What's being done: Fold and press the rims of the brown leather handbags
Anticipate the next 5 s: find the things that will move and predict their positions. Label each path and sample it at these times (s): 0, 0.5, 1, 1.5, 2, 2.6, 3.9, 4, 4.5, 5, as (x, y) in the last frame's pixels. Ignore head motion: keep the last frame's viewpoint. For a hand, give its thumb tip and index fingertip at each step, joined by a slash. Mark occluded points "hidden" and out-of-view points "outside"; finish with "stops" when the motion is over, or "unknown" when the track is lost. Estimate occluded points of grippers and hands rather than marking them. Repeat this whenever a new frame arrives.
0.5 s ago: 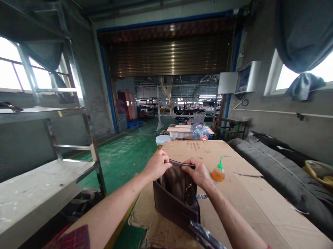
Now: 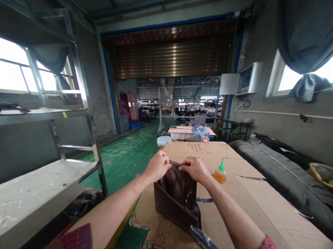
left hand: (171, 166)/(168, 168) (167, 165)/(166, 167) (158, 164)/(160, 164) (157, 161)/(159, 164) (157, 162)/(159, 162) (163, 171)/(165, 165) (162, 168)/(170, 166) (162, 169)/(170, 166) (162, 169)/(170, 166) (168, 163)/(165, 166)
right hand: (181, 168)/(182, 169) (174, 165)/(175, 166) (173, 166)/(173, 166) (165, 163)/(165, 162) (164, 162)/(163, 162) (181, 161)/(180, 163) (178, 161)/(178, 163) (178, 161)/(178, 163) (174, 162)/(169, 164) (175, 161)/(171, 161)

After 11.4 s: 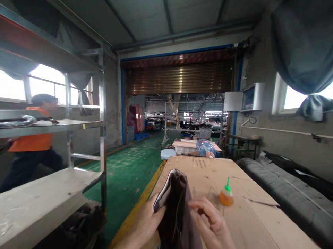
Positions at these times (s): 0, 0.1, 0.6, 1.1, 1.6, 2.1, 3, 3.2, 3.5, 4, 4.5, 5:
brown leather handbag: hidden (179, 215) (178, 235) (180, 245) outside outside outside outside outside outside outside outside
right hand: (195, 213)/(191, 210) (195, 218)/(189, 216) (197, 216)/(193, 218) (185, 196)/(184, 195) (175, 205)/(176, 204) (172, 200)/(175, 206) (172, 197)/(175, 205) (172, 198)/(175, 206) (179, 199)/(183, 202) (191, 195)/(194, 201) (190, 194)/(192, 200) (188, 196)/(187, 200)

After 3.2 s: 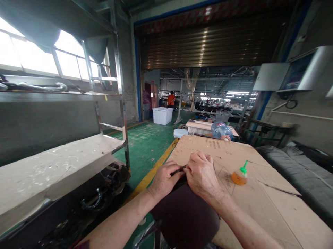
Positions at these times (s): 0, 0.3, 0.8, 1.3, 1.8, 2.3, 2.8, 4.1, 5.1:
brown leather handbag: (186, 210) (188, 206) (191, 206) (189, 206) (187, 208) (190, 208) (191, 208) (195, 210) (198, 209)
left hand: (185, 172)/(186, 174) (182, 170)/(184, 173) (184, 169)/(185, 173) (184, 171)/(184, 175) (182, 174)/(182, 177) (191, 170)/(189, 174) (198, 169)/(194, 171) (202, 173)/(197, 176) (216, 170)/(212, 172)
right hand: (186, 167)/(189, 173) (192, 169)/(197, 171) (206, 167)/(209, 172) (205, 166)/(206, 171) (202, 167)/(201, 170) (204, 167)/(204, 170) (206, 166)/(207, 170) (221, 169)/(222, 173) (221, 167)/(222, 167)

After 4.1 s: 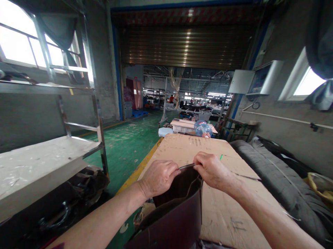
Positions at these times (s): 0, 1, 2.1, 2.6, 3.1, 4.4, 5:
brown leather handbag: (172, 211) (175, 209) (180, 189) (172, 207) (175, 209) (170, 211) (177, 198)
left hand: (179, 172)/(176, 175) (193, 167)/(190, 170) (183, 157)/(180, 160) (189, 165)/(188, 167) (167, 175)/(166, 170) (161, 172)/(161, 172) (166, 171)/(163, 174)
right hand: (197, 166)/(198, 169) (198, 164)/(198, 164) (132, 234)/(141, 237) (189, 165)/(188, 159) (196, 166)/(191, 164) (184, 169)/(184, 171) (185, 170)/(184, 172)

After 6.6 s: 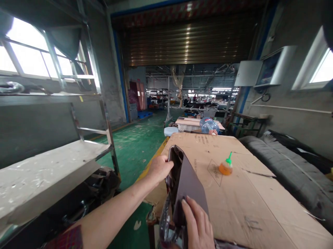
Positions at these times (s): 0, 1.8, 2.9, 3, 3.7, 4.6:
brown leather handbag: (184, 190) (194, 176) (191, 174) stops
left hand: (171, 164)/(170, 168) (187, 153)/(186, 149) (190, 151)/(189, 153) (191, 150)/(188, 152) (192, 149)/(189, 152) (190, 152)/(188, 153)
right hand: (182, 230)/(185, 201) (223, 166)/(223, 171) (218, 159)/(217, 160) (219, 159)/(218, 160) (218, 157)/(216, 159) (211, 155)/(209, 157)

